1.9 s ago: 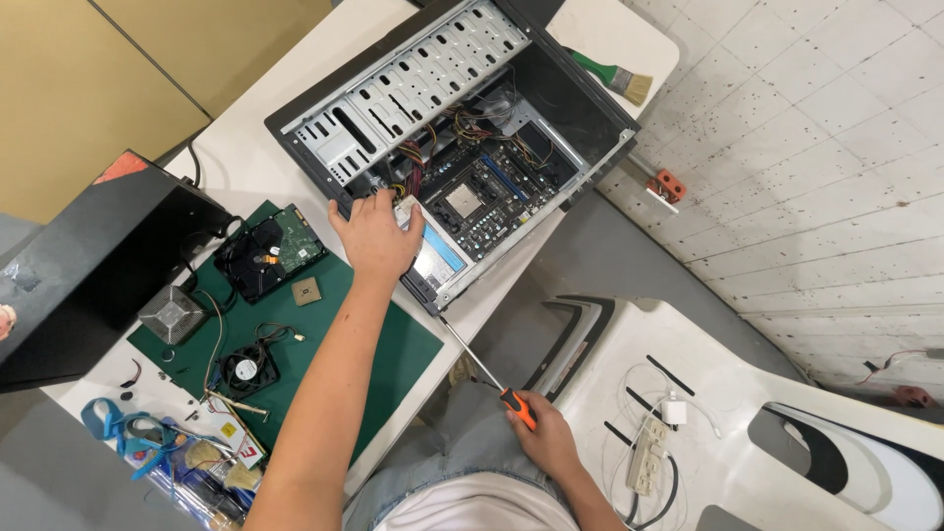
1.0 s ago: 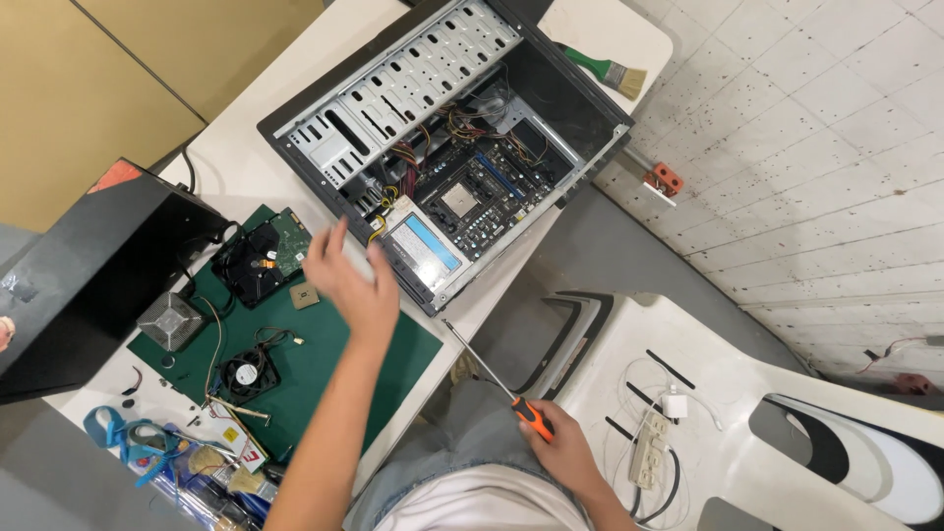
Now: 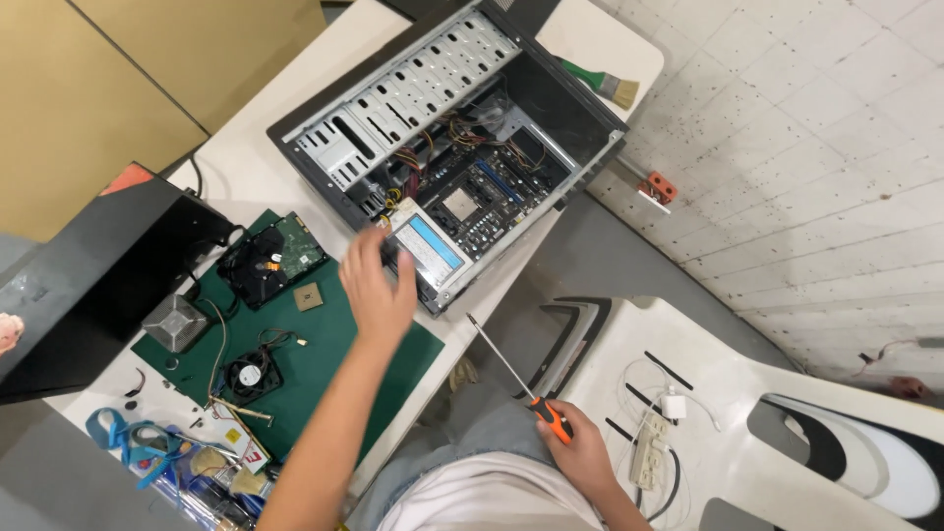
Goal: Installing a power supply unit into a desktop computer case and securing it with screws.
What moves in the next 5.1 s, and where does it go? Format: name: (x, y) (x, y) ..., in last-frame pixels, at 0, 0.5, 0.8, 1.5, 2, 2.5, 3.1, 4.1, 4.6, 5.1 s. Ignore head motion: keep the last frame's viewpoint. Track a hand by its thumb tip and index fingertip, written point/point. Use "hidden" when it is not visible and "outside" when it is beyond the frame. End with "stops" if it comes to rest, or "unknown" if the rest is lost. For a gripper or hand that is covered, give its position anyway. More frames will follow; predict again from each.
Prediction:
long screwdriver with orange and black handle: (527, 389) (504, 382) (500, 379) stops
small metal screw: (470, 316) (444, 321) (441, 317) stops
left hand: (403, 252)/(390, 228) (419, 209)/(387, 195) (420, 210)/(386, 195) (420, 211)/(387, 198) stops
right hand: (541, 422)/(539, 408) (519, 407)/(516, 395) (515, 402)/(512, 391) (522, 391)/(511, 391) (533, 387)/(516, 400) (513, 416)/(523, 389) (520, 407)/(526, 404) (520, 394)/(513, 395) (531, 382)/(521, 407) (524, 383)/(510, 406)

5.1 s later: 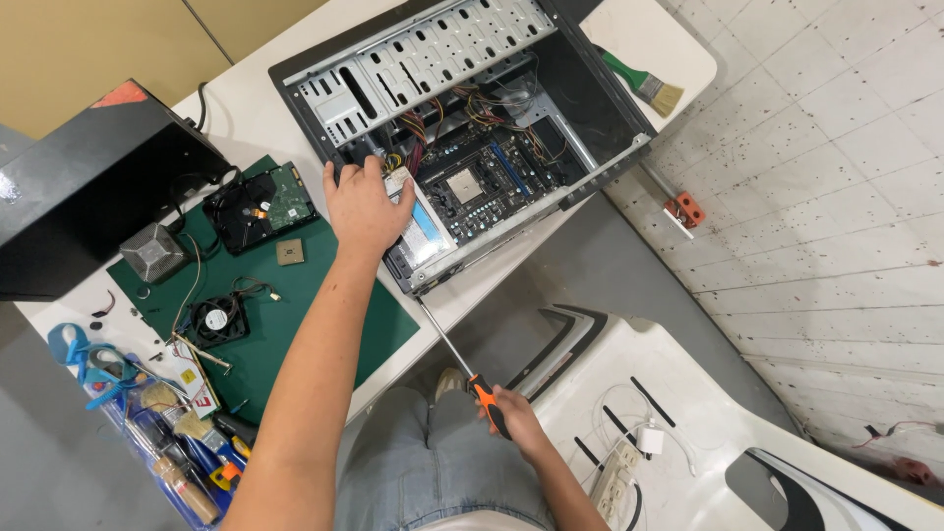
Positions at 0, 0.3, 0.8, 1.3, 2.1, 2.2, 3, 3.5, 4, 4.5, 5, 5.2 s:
long screwdriver with orange and black handle: (468, 372) (473, 369) (466, 372) (473, 368) (430, 385) (406, 369) (410, 349) (367, 376) (406, 376) (411, 389) (388, 396) (388, 384)
small metal screw: hidden hidden hidden hidden hidden hidden hidden (246, 322) (281, 332) (270, 357) (256, 375) (305, 344)
left hand: (409, 178)/(379, 169) (409, 179)/(379, 168) (413, 180)/(381, 173) (411, 181)/(385, 182) (128, 355)/(134, 343) (119, 351)/(133, 335) (165, 341)/(171, 343) (212, 323)/(224, 321) (266, 328)/(274, 329) (253, 355)/(264, 359) (251, 366)/(251, 380) (252, 356)/(263, 340)
right hand: (494, 385)/(475, 406) (496, 395)/(498, 398) (475, 401)/(477, 370) (490, 387)/(475, 367) (447, 417)/(445, 405) (417, 399)/(419, 392) (418, 380)/(423, 369) (385, 409)/(393, 377) (432, 405)/(429, 373) (429, 420)/(430, 385) (410, 423)/(410, 386) (409, 415)/(409, 382)

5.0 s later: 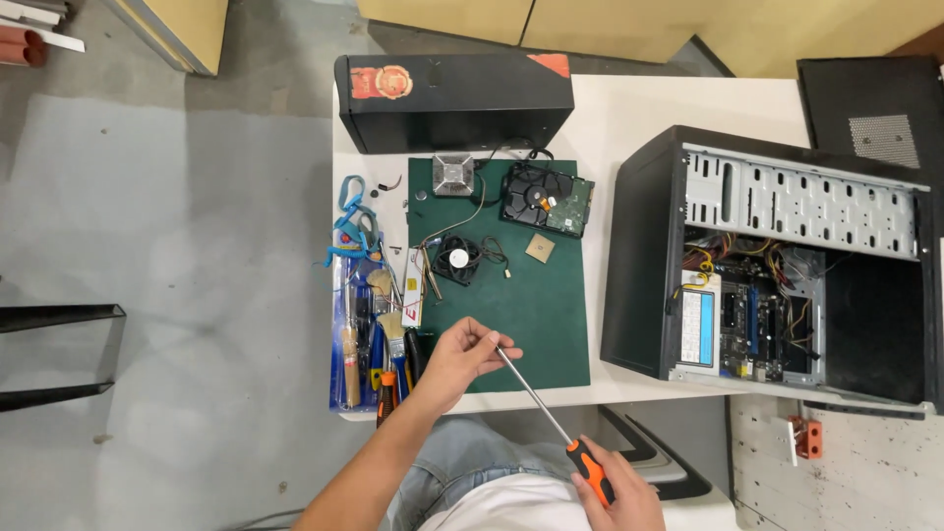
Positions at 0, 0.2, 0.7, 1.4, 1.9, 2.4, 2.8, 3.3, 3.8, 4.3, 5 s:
long screwdriver with orange and black handle: (561, 434) (564, 422) (707, 444) (702, 482) (699, 488) (666, 487) (679, 481) (663, 474) (683, 483) (685, 491) (676, 484)
small metal screw: (494, 344) (514, 335) (759, 335) (717, 378) (707, 389) (662, 385) (679, 378) (670, 374) (677, 377) (687, 380) (670, 378)
left hand: (496, 335)/(487, 344) (513, 333)/(509, 318) (686, 341)/(683, 310) (766, 339)/(719, 269) (756, 319)/(711, 273) (733, 298)/(714, 271) (735, 300)/(716, 271) (733, 300)/(715, 270) (734, 300)/(716, 272) (733, 299)/(715, 273) (718, 300)/(700, 268)
right hand: (575, 475)/(581, 439) (574, 466)/(580, 434) (680, 477)/(691, 464) (685, 516)/(696, 503) (684, 525)/(691, 513) (662, 525)/(666, 506) (676, 522)/(672, 501) (658, 515)/(655, 492) (704, 520)/(673, 509) (703, 530)/(673, 516) outside

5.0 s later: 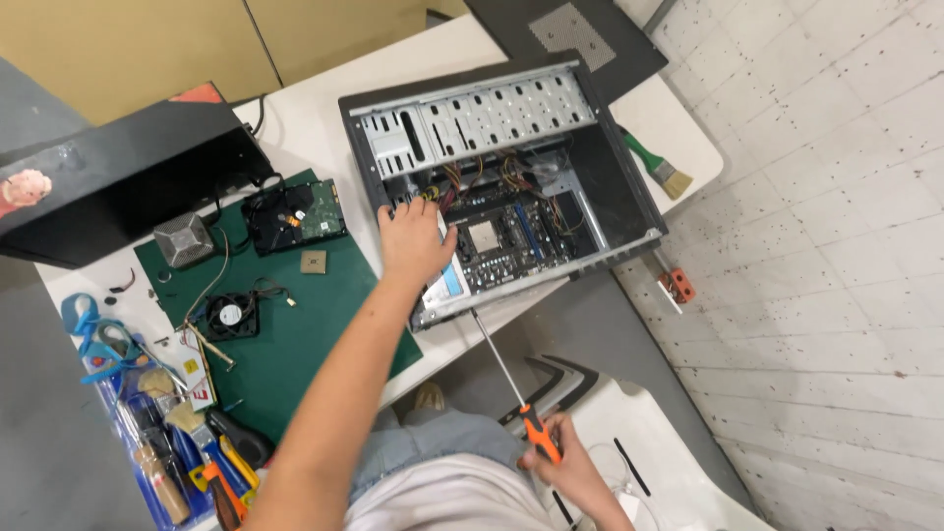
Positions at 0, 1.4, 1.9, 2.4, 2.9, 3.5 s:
left hand: (455, 226)/(432, 207) (424, 217)/(418, 228) stops
right hand: (525, 453)/(547, 436) (556, 443)/(529, 458) (562, 442)/(531, 485) (575, 442)/(543, 447) (563, 455)/(539, 445) (525, 466)/(542, 437)

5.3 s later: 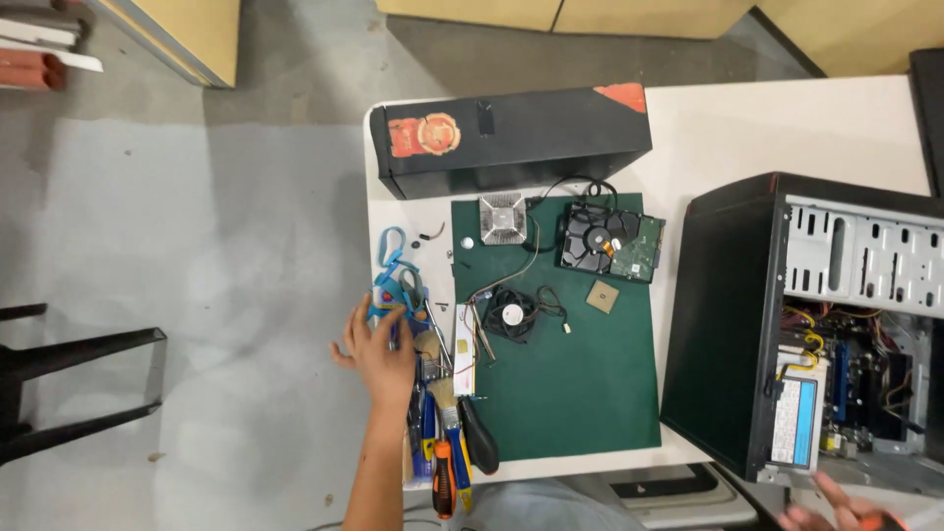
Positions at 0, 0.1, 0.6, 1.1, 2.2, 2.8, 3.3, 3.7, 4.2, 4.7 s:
long screwdriver with orange and black handle: (888, 524) (875, 482) (845, 494) (845, 502) (847, 492) (847, 489) (847, 488) (873, 457) (892, 426) (856, 522)
white RAM stick: (463, 350) (463, 350) (463, 350) (463, 350) (463, 350) (463, 350) (496, 350) (514, 370) stops
left hand: (404, 323)/(407, 313) (425, 320)/(425, 314) (421, 329)/(430, 315) (470, 382)/(457, 372) (449, 403)/(407, 374) (466, 389)/(422, 362) (520, 398)/(491, 364) (504, 385)/(483, 360) (494, 319)/(496, 315) (472, 315)/(479, 311)
right hand: (843, 502)/(814, 477) (805, 475)/(816, 484) (780, 466)/(798, 476) (782, 468)/(795, 477) (779, 462)/(793, 469) (779, 462)/(792, 468) (791, 467)/(795, 470) (820, 455)/(821, 458) (851, 443)/(843, 432) (809, 521)/(804, 512)

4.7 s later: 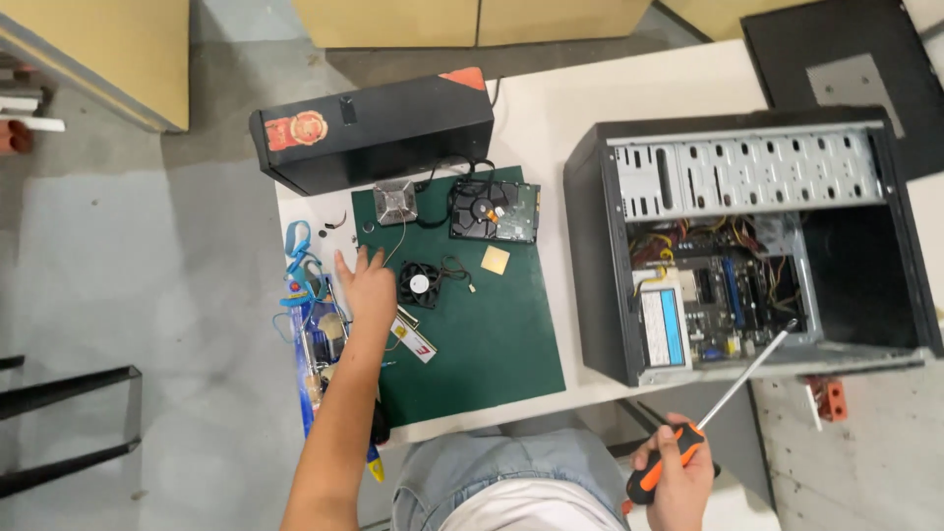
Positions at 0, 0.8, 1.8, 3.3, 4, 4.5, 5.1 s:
long screwdriver with orange and black handle: (705, 420) (593, 477) (615, 496) (648, 490) (638, 490) (646, 482) (639, 475)
small metal screw: hidden (558, 367) (595, 399) (630, 377) (620, 371) (625, 371) (616, 364)
left hand: (382, 294)/(389, 290) (544, 351)/(547, 352) (600, 389)/(600, 389) (681, 296)/(670, 258) (642, 440)/(649, 434) (654, 449)/(655, 434) (646, 434)/(637, 436)
right hand: (667, 426)/(666, 421) (588, 515)/(597, 470) (612, 528)/(622, 487) (644, 523)/(648, 489) (660, 500)/(646, 493) outside outside

